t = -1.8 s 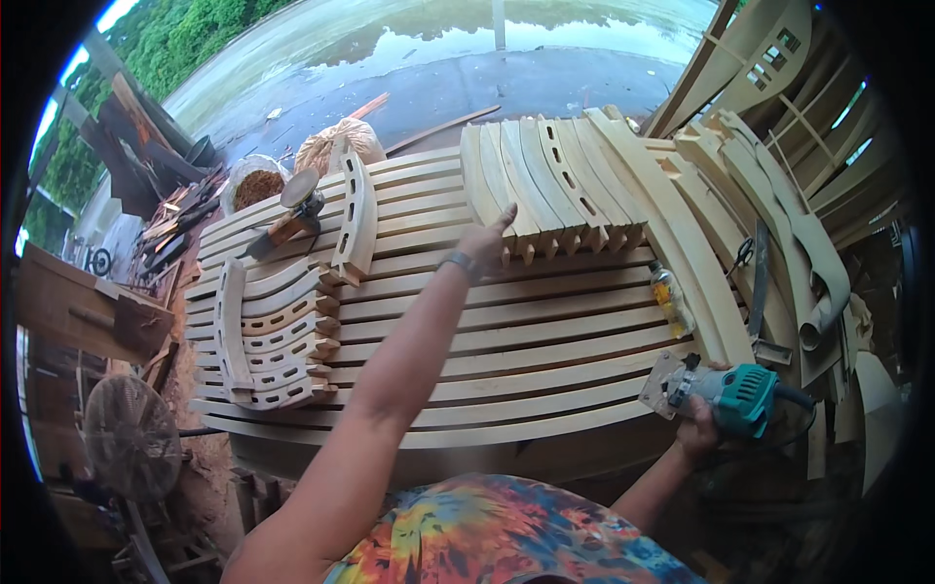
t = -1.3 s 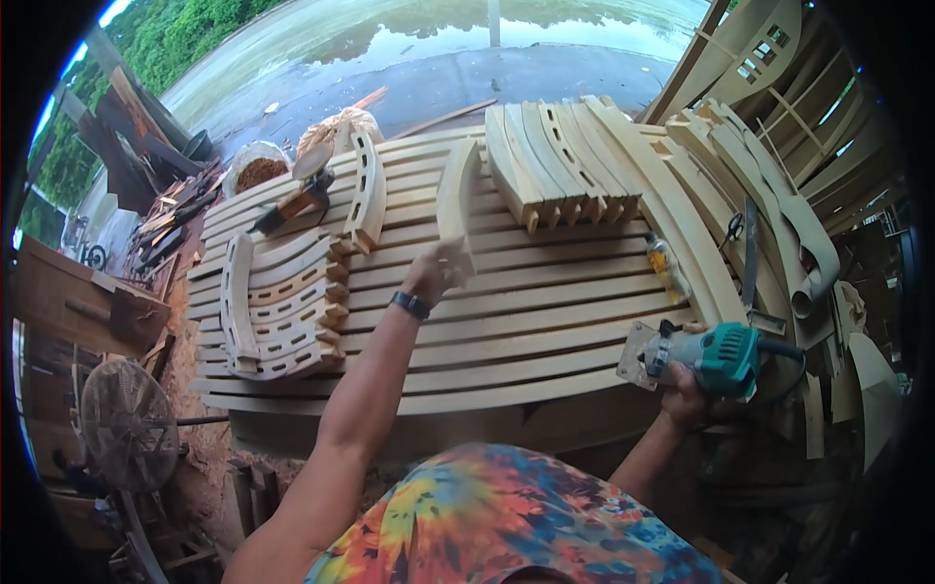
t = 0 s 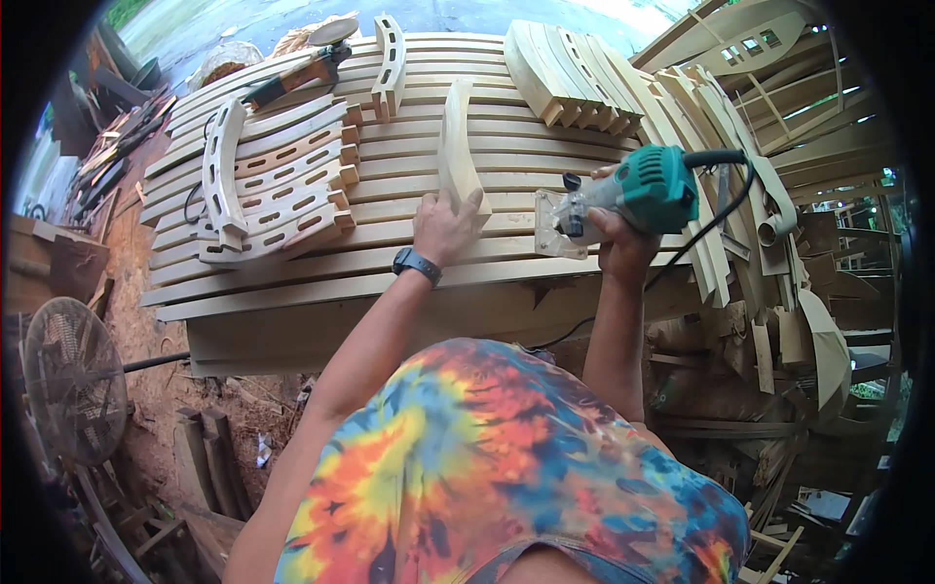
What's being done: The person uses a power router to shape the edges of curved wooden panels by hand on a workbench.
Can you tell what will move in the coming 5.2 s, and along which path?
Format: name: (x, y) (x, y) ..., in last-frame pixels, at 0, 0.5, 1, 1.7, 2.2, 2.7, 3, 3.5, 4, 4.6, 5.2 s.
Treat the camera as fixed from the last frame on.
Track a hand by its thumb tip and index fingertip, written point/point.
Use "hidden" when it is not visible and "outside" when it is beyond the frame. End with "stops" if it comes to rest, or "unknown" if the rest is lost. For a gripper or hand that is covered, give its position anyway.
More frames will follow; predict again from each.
teal handheld trim router: (625, 197) (557, 165) (545, 167) (542, 165) (530, 139) (514, 106) (507, 88) (501, 63) (504, 47) (646, 117) (704, 204)
curved slotted wooden piece: (457, 149) (459, 157) (461, 158) (461, 156) (461, 158) (462, 163) (463, 164) (465, 165) (466, 166) (464, 157) (484, 165)
left hand: (485, 217)/(470, 186) (483, 231)/(444, 185) (485, 233)/(446, 185) (486, 231)/(449, 188) stops
right hand: (591, 211)/(622, 166) (524, 187)/(545, 147) (512, 186)/(527, 155) (514, 180)/(526, 149) (501, 156)/(512, 124) (489, 118)/(496, 94) (482, 93)/(493, 79) (479, 64)/(492, 53) (483, 43)/(493, 37) (616, 113)/(650, 90) (681, 201)/(717, 170)

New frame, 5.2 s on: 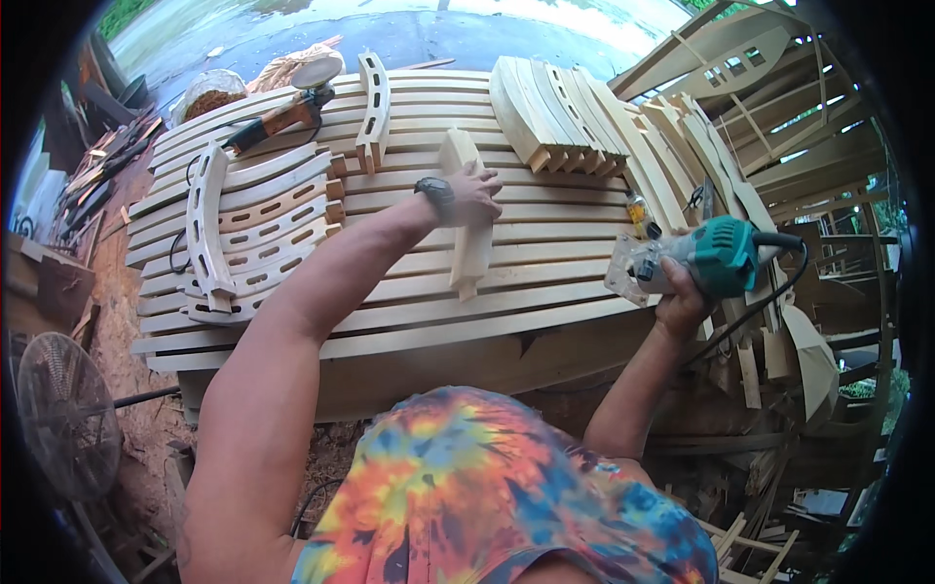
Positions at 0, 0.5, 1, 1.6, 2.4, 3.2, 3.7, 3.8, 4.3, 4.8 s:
teal handheld trim router: (691, 261) (589, 261) (541, 243) (537, 238) (536, 218) (541, 184) (539, 164) (533, 158) (527, 135) (515, 116)
left hand: (483, 211)/(493, 208) (478, 314)/(452, 241) (476, 288)/(455, 251) (482, 288)/(459, 249) (480, 286)/(460, 255) (479, 289)/(460, 256) (477, 291)/(459, 260) (477, 292)/(459, 260) (476, 302)/(458, 261) (477, 303)/(459, 263)
right hand: (668, 260)/(706, 225) (551, 266)/(573, 246) (502, 248)/(520, 238) (502, 240)/(523, 223) (503, 224)/(519, 205) (514, 184)/(530, 161) (512, 166)/(525, 146) (507, 161)/(518, 150) (498, 145)/(508, 127) (489, 122)/(499, 114)

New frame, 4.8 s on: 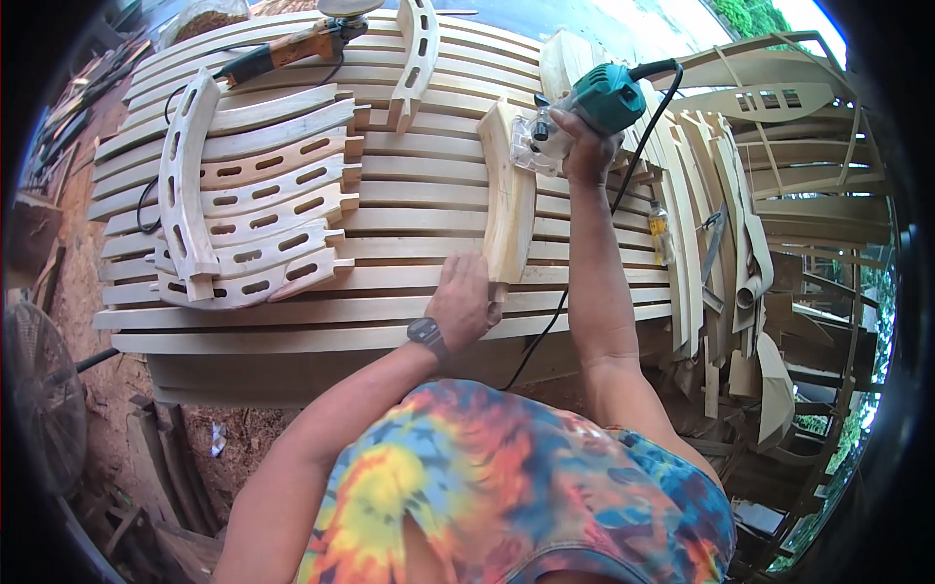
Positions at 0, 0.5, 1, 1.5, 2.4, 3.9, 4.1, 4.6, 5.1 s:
teal handheld trim router: (586, 111) (574, 83) (567, 63) (689, 249) (691, 335) (701, 372) (692, 360) (621, 271) (601, 260)
left hand: (492, 297)/(481, 252) (492, 296)/(481, 253) (488, 294)/(478, 251) (517, 267)/(496, 208) (523, 255)/(497, 222) (505, 182)/(517, 187) (503, 191)/(532, 179) (494, 281)/(480, 229) (502, 279)/(484, 233)
right hand: (556, 109)/(567, 103) (550, 81)/(560, 73) (538, 60)/(555, 54) (663, 239)/(700, 224) (670, 328)/(701, 308) (687, 368)/(717, 346) (675, 359)/(708, 333) (584, 277)/(618, 249) (560, 260)/(582, 245)

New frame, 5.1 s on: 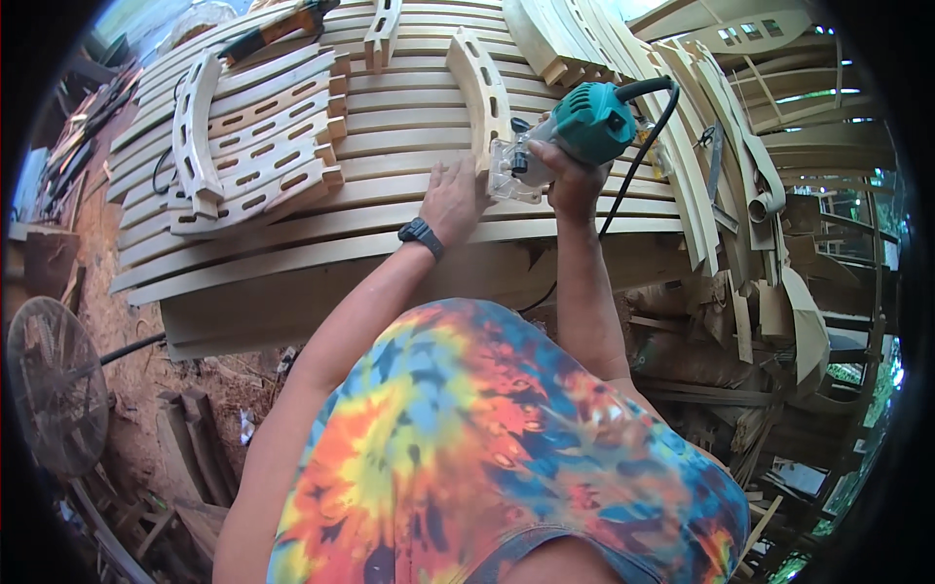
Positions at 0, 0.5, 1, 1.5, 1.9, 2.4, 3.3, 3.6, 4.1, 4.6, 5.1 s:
teal handheld trim router: (571, 136) (570, 134) (567, 133) (567, 115) (561, 90) (552, 62) (521, 14) (510, 1) (525, 3) (669, 156) (702, 216)
curved slotted wooden piece: (485, 99) (484, 98) (483, 99) (483, 99) (482, 101) (483, 107) (485, 108) (486, 112) (483, 112) (474, 85) (421, 2)
left hand: (492, 193)/(468, 152) (496, 196)/(473, 152) (498, 195)/(474, 150) (496, 195)/(473, 154) (494, 199)/(472, 156) (492, 207)/(472, 159) (491, 216)/(473, 166) (490, 218)/(473, 168) (488, 214)/(469, 164) (496, 153)/(462, 108) (421, 34)/(416, 16)
right hand: (530, 141)/(551, 127) (529, 141)/(545, 126) (532, 139)/(548, 119) (534, 122)/(553, 95) (528, 94)/(539, 89) (520, 68)/(529, 62) (499, 16)/(507, 7) (488, 6)/outside (502, 8)/outside (645, 158)/(674, 135) (687, 217)/(715, 197)

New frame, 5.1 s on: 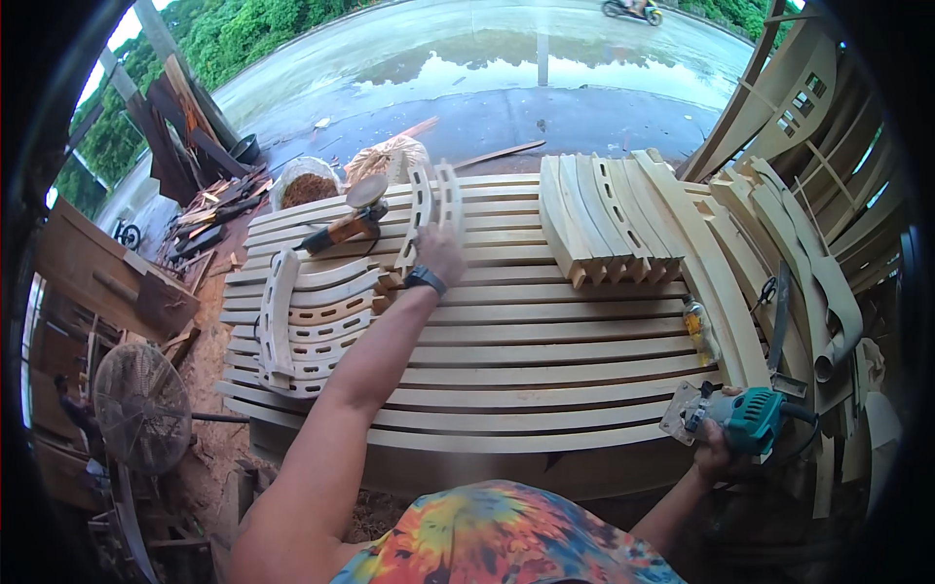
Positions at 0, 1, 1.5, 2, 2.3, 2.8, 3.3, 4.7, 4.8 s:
teal handheld trim router: (729, 416) (726, 424) (679, 440) (583, 364) (560, 362) (550, 367) (547, 366) (549, 259) (549, 249)
curved slotted wooden piece: (450, 209) (441, 230) stops
curved slotted wooden piece: (555, 219) (505, 260) (494, 323) (499, 323) stops
left hand: (457, 240)/(453, 220) (522, 294)/(521, 302) (516, 371)/(485, 363) (519, 397)/(489, 345) (519, 398)/(493, 346) (523, 394)/(494, 346) (522, 394)/(496, 348) (518, 406)/(496, 362) (518, 406)/(495, 363)
right hand: (708, 421)/(750, 387) (707, 433)/(746, 393) (652, 454)/(703, 397) (546, 370)/(571, 348) (527, 370)/(549, 347) (517, 375)/(534, 351) (520, 373)/(535, 347) (525, 257)/(540, 243) (526, 247)/(541, 232)

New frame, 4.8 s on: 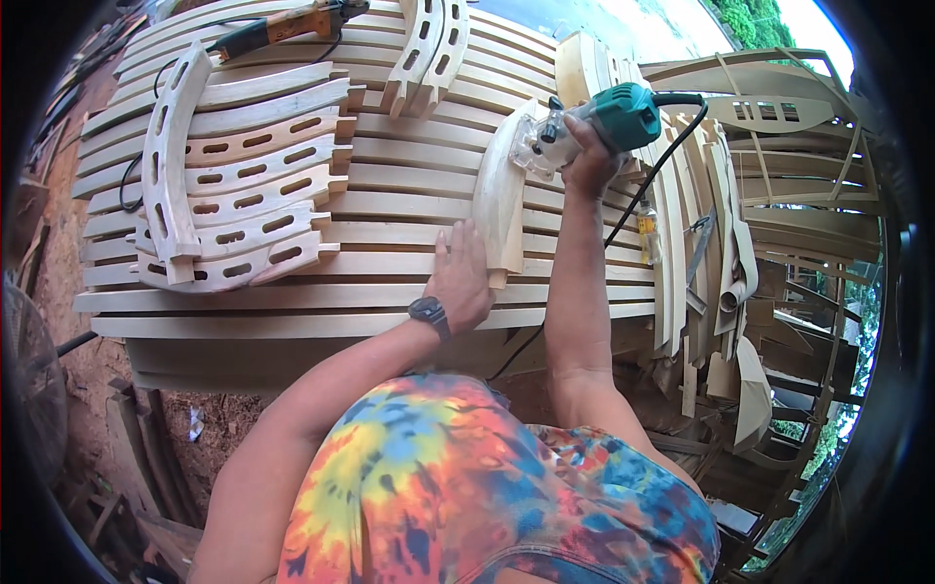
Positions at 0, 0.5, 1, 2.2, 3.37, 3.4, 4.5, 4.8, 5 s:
teal handheld trim router: (595, 126) (602, 105) (605, 91) (709, 340) (604, 262) (604, 261) (603, 249) (607, 231) (610, 214)
curved slotted wooden piece: (500, 188) (500, 195) (499, 195) (510, 191) (527, 179) stops
left hand: (489, 275)/(473, 224) (488, 281)/(474, 228) (486, 282)/(472, 228) (525, 163)/(535, 177) (501, 271)/(491, 222) (500, 272)/(491, 223) (504, 271)/(492, 229) stops
right hand: (570, 113)/(588, 105) (582, 89)/(598, 82) (586, 76)/(600, 74) (698, 333)/(728, 313) (572, 255)/(592, 241) (571, 255)/(593, 240) (575, 243)/(606, 219) (581, 223)/(607, 204) (584, 207)/(611, 188)

